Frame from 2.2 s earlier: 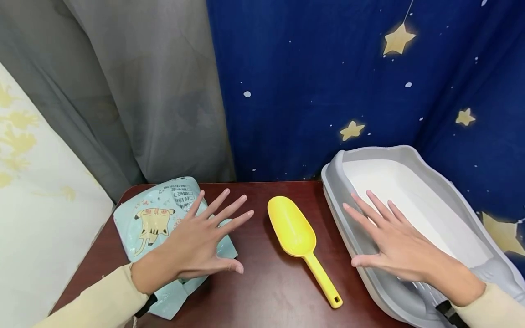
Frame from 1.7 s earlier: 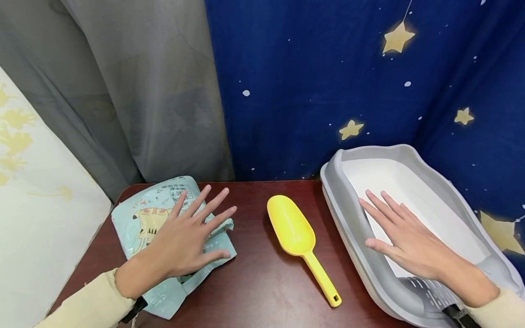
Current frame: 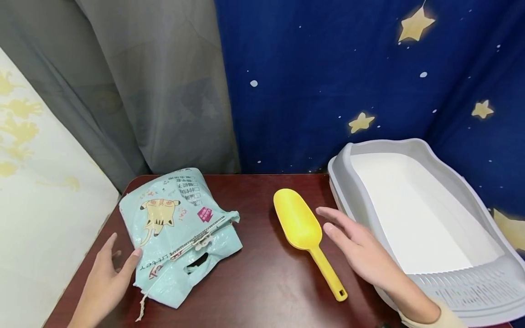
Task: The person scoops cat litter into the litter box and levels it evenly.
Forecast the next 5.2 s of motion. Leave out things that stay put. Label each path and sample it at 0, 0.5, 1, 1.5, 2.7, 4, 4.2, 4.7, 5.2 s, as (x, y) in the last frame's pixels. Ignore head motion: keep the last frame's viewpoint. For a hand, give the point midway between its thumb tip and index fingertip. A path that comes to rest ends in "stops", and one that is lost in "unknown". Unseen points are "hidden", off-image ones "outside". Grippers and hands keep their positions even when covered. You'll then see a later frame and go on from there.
left hand: (118, 241) (128, 243) (133, 242) (135, 244) (148, 259) (161, 261) stops
right hand: (316, 216) (288, 220) (263, 219) (240, 222) (201, 237) stops

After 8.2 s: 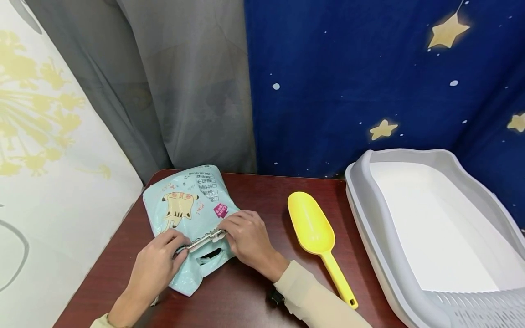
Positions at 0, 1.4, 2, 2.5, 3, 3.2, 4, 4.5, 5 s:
white bag clip: (215, 235) (219, 232) (223, 230) (226, 227) (232, 224) (235, 223) (247, 214) (255, 208) (260, 211)
right hand: (217, 229) (224, 225) (227, 224) (230, 223) (233, 220) (234, 220) (245, 213) (254, 214) (259, 215)

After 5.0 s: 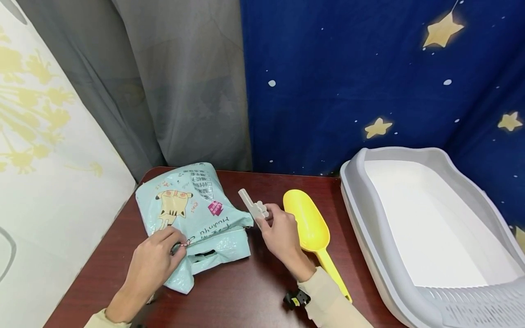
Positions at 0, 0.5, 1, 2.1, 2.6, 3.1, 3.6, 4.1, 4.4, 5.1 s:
white bag clip: (256, 210) (259, 220) (260, 233) (262, 244) (265, 247) (265, 246) (267, 251) stops
right hand: (255, 214) (257, 223) (260, 233) (265, 247) (267, 250) (264, 249) (254, 230) (240, 215) (233, 215) (229, 213)

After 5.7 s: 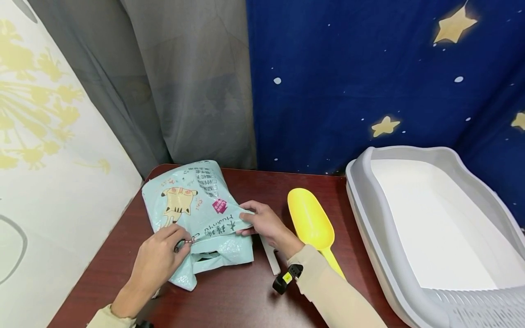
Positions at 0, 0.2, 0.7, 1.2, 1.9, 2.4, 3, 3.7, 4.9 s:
left hand: (183, 242) (183, 243) (185, 244) (193, 243) (195, 240) (194, 236) (192, 233) (188, 230) (184, 227)
right hand: (233, 212) (233, 212) (233, 211) (235, 211) (235, 211) (233, 215) (234, 219) (238, 225) (241, 228)

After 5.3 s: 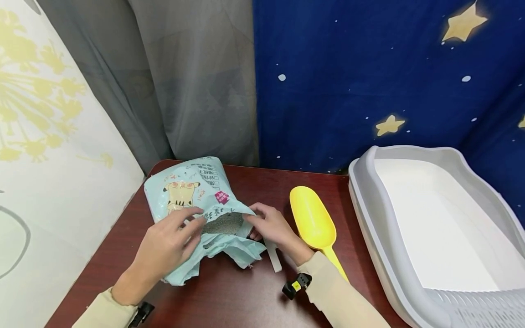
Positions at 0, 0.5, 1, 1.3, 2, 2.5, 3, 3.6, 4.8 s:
left hand: (197, 226) (207, 244) (200, 251) (200, 248) (200, 252) (200, 249) (199, 246) (199, 244) (197, 241)
right hand: (238, 217) (237, 215) (240, 215) (240, 214) (245, 220) (246, 223) (263, 226) (319, 246) (330, 261)

